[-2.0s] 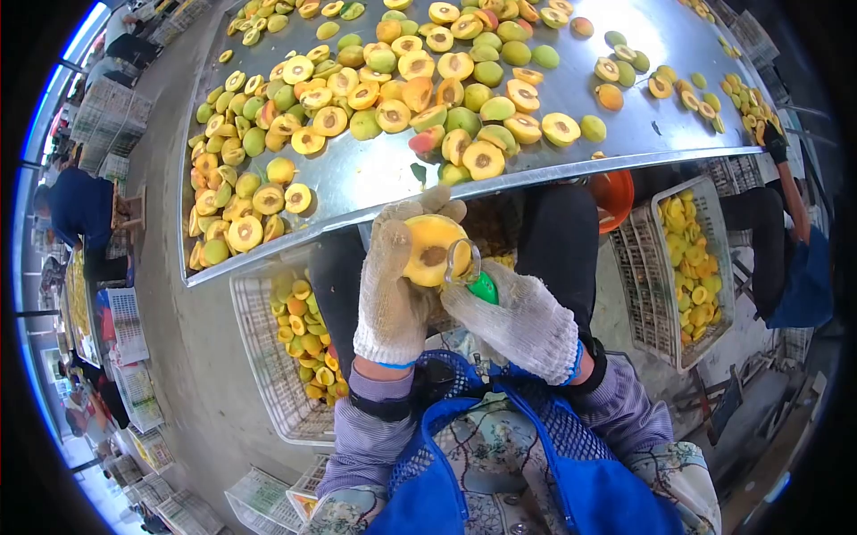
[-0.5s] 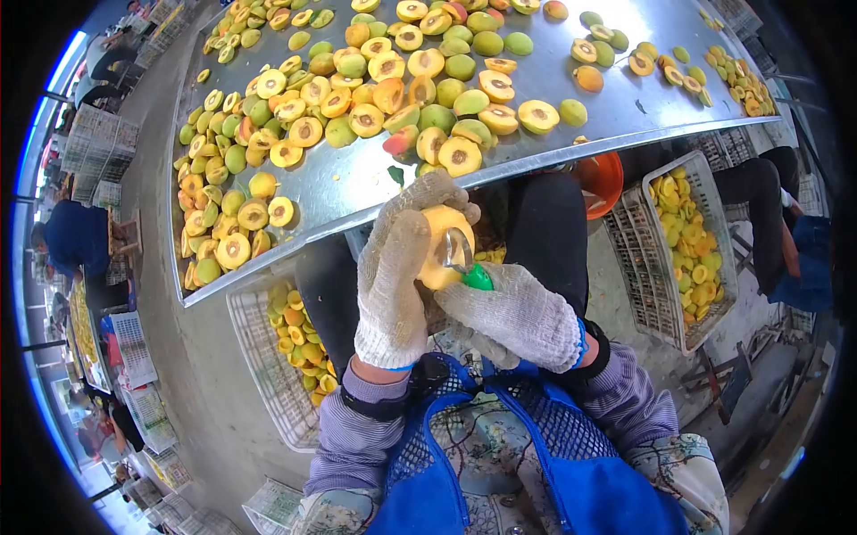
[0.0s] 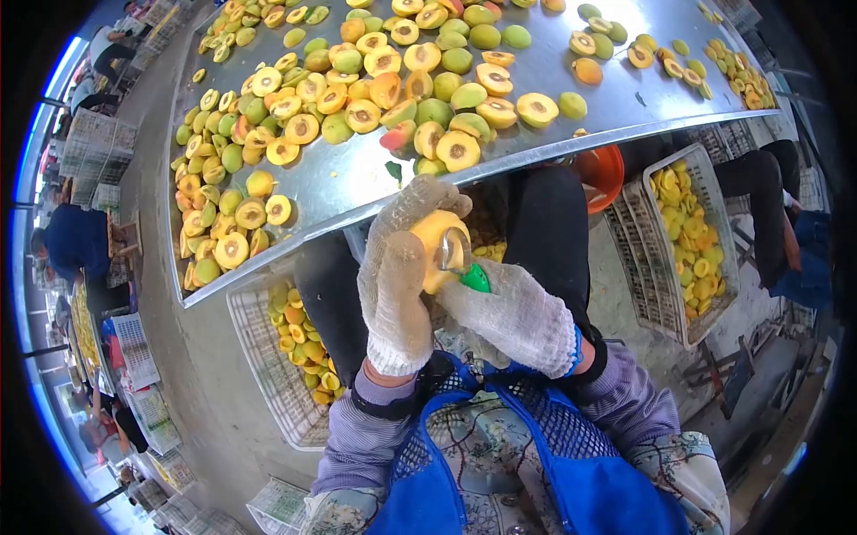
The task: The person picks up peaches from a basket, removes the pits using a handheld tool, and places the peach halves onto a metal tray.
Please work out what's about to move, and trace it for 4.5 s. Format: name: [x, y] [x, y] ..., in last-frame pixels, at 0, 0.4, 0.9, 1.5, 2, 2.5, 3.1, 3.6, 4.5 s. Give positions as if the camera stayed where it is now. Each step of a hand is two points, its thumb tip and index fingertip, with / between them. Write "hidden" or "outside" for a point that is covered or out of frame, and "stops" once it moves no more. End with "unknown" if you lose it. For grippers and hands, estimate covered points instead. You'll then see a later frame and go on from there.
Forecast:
green-handled pitting tool: [469, 272] [499, 283] [485, 276] [483, 260] [480, 260] [477, 260] [426, 266] [397, 270] [342, 277]
yellow peach half: [438, 249] [461, 226] [460, 253] [439, 235] hidden hidden hidden hidden [313, 241]
left hand: [392, 238]/[423, 184] [494, 291]/[484, 211] [449, 196]/[475, 185] [404, 190]/[444, 172] [478, 261]/[479, 201] [456, 202]/[469, 164] [428, 220]/[431, 181] [429, 226]/[422, 183] [274, 226]/[305, 190]
right hand: [443, 307]/[441, 300] [460, 322]/[452, 336] [451, 313]/[450, 320] [457, 302]/[446, 287] [455, 313]/[443, 308] [441, 286]/[439, 302] [434, 304]/[426, 311] [424, 304]/[423, 307] [363, 300]/[385, 295]

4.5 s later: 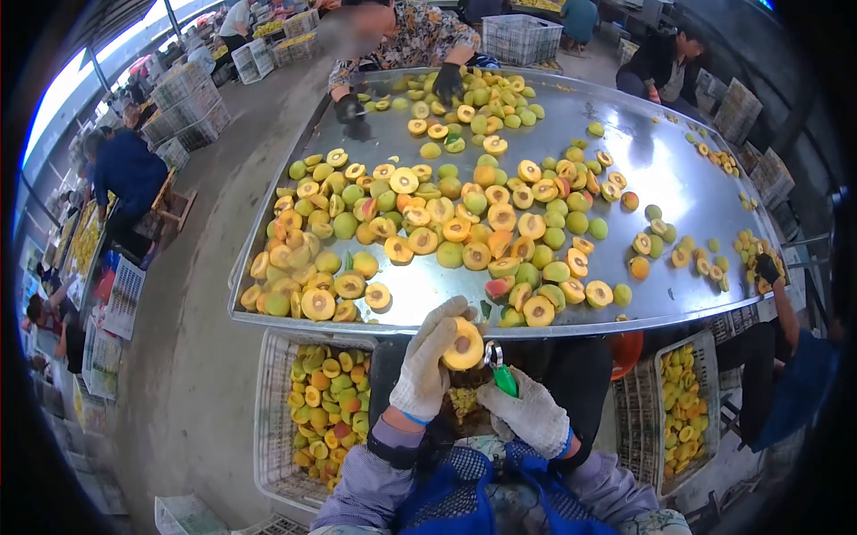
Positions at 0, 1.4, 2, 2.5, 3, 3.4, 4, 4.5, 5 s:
green-handled pitting tool: [502, 374] [437, 188] [394, 141] [394, 141] hidden hidden hidden hidden hidden
yellow peach half: [462, 344] [401, 296] stops
left hand: [446, 322]/[461, 305] [411, 294]/[405, 287] [411, 293]/[404, 286] [411, 297]/[403, 286] [410, 295]/[400, 282] [410, 295]/[400, 282] [409, 294]/[401, 281] [410, 296]/[403, 284] [412, 294]/[400, 277]
right hand: [481, 394]/[488, 396] [427, 187]/[427, 191] [422, 166]/[420, 165] [398, 151]/[402, 150] [364, 140]/[376, 131] [385, 162]/[372, 154] [411, 143]/[417, 153] [415, 148]/[423, 149] [410, 156]/[413, 154]

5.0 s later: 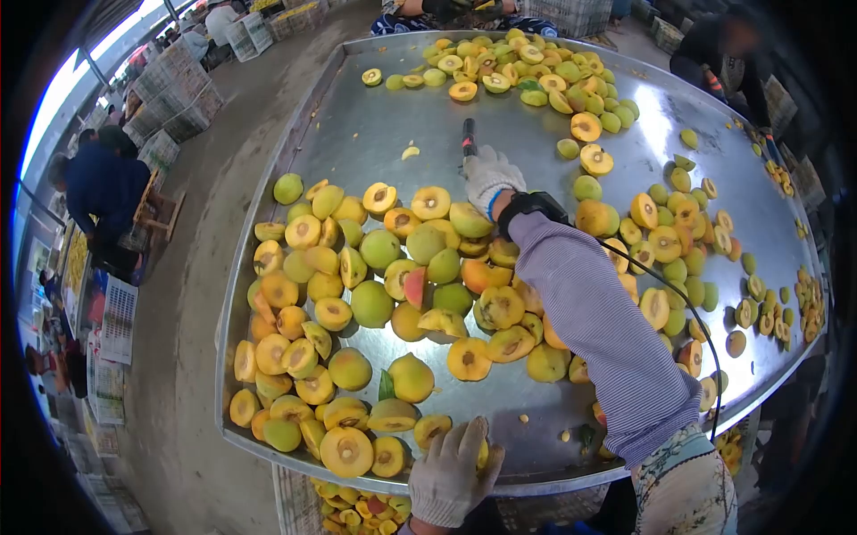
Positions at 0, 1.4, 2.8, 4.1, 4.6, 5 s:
black pitting tool with red band: [469, 139] [678, 488] outside outside outside hidden
yellow peach half: [482, 453] hidden outside outside outside outside
left hand: [499, 448]/[479, 422] [615, 514]/[626, 475] outside/[631, 513] outside/[660, 521] outside/[660, 533] outside
right hand: [472, 173]/[475, 165] [650, 496]/[637, 476] outside outside outside outside

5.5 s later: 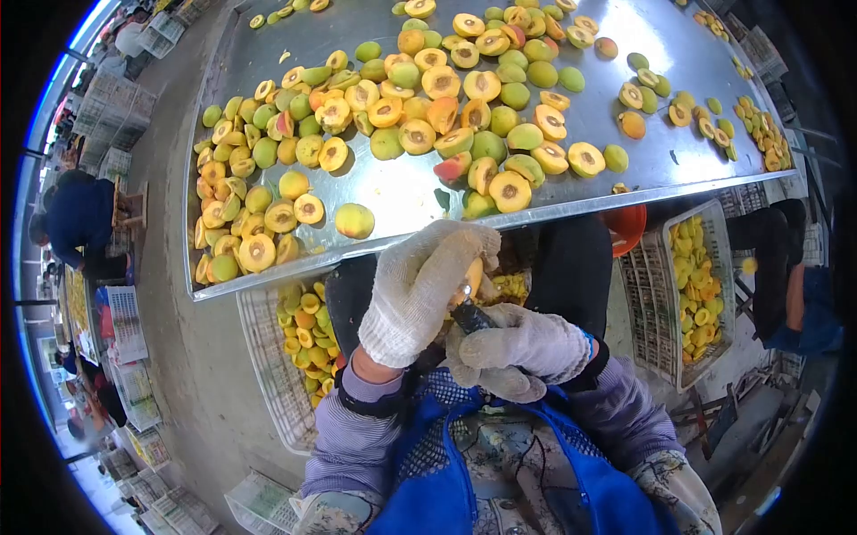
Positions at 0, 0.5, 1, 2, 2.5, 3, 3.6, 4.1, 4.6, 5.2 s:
black pitting tool with red band: [471, 318] [459, 339] [482, 314] [471, 285] [479, 288] [482, 305] [496, 303] [497, 309] [499, 296] [479, 319]
yellow-green peach half: [386, 143] [386, 143] [386, 143] [447, 222] [452, 252] [474, 260] [495, 255] [505, 264] [497, 254] [447, 241]
green-skinned peach half: [416, 136] [416, 136] [416, 136] [403, 156] [361, 163] stops
left hand: [466, 244]/[486, 250] [434, 222]/[475, 227] [353, 264]/[338, 244] [426, 195]/[448, 186] [405, 217]/[443, 200] [432, 227]/[463, 207] [487, 247]/[492, 217] [501, 242]/[508, 223] [471, 203]/[507, 216] [414, 200]/[443, 193]
right hand: [466, 347]/[466, 380] [462, 369]/[465, 397] [477, 340]/[479, 352] [456, 302]/[471, 288] [464, 308]/[474, 283] [460, 326]/[475, 307] [480, 337]/[481, 356] [488, 343]/[487, 370] [494, 324]/[488, 352] [471, 351]/[479, 359]

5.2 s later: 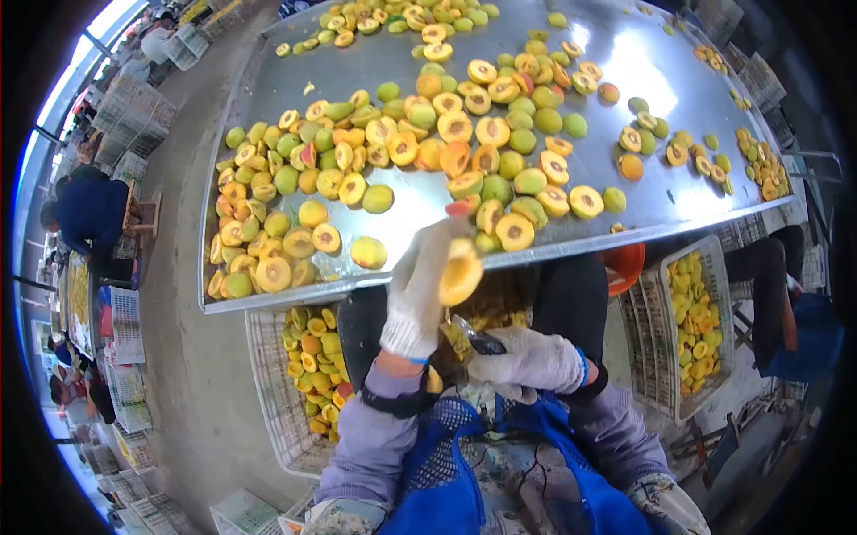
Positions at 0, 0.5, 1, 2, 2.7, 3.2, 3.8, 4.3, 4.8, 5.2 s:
black pitting tool with red band: [483, 342] [469, 336] [481, 311] [474, 285] [489, 321] [494, 337] [476, 341] [478, 315] [469, 303] [469, 309]
orange peach half: [403, 148] [403, 148] [401, 139] [430, 219] [487, 263] [508, 287] hidden hidden hidden hidden
golden peach half: [352, 189] [352, 189] [352, 189] [352, 189] [352, 189] [352, 189] [352, 189] [362, 186] [411, 238] [451, 274]
left hand: [431, 235]/[456, 229] [317, 328]/[305, 315] [401, 161]/[396, 136] [413, 211]/[442, 192] [463, 238]/[486, 240] [469, 249]/[525, 261] [330, 295]/[322, 278] [361, 196]/[350, 172] [402, 223]/[415, 206] [412, 234]/[450, 240]
right hand: [475, 370]/[482, 379] [457, 360]/[468, 372] [464, 331]/[476, 345] [449, 308]/[460, 282] [465, 342]/[464, 344] [494, 370]/[481, 386] [469, 369]/[474, 385] [463, 338]/[471, 357] [452, 320]/[455, 323] [451, 326]/[464, 310]

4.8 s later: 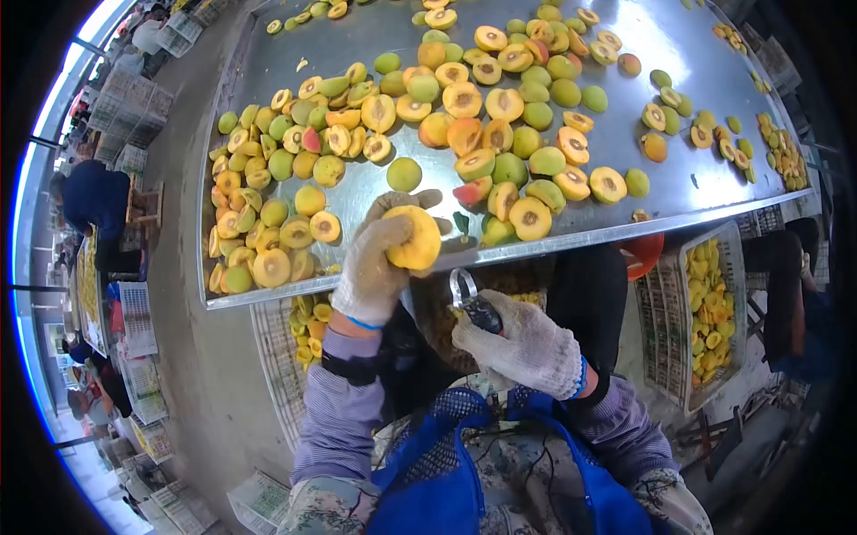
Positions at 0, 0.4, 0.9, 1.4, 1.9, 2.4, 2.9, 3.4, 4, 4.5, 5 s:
black pitting tool with red band: [479, 312] [479, 318] [498, 338] [507, 345] [501, 359] [515, 358] [523, 353] [523, 379] [527, 339] [472, 312] [487, 271]
golden peach half: [412, 237] [458, 287] [494, 298] [510, 315] [484, 338] [517, 328] [538, 321] [539, 338] hidden hidden hidden
left hand: [401, 221]/[417, 198] [411, 245]/[458, 242] [462, 254]/[500, 262] [495, 245]/[526, 260] [478, 258]/[527, 276] [502, 319]/[514, 273] [530, 287]/[540, 275] [514, 322]/[539, 287] [297, 314]/[293, 302] [389, 276]/[399, 260] [479, 338]/[479, 301]
right hand: [460, 334]/[464, 332] [459, 339]/[474, 316] [473, 360]/[473, 363] [485, 365]/[489, 368] [480, 386]/[480, 381] [495, 390]/[494, 393] [511, 397]/[508, 411] [511, 422]/[512, 434] [521, 371]/[497, 377] [463, 346]/[444, 277] [470, 292]/[462, 251]

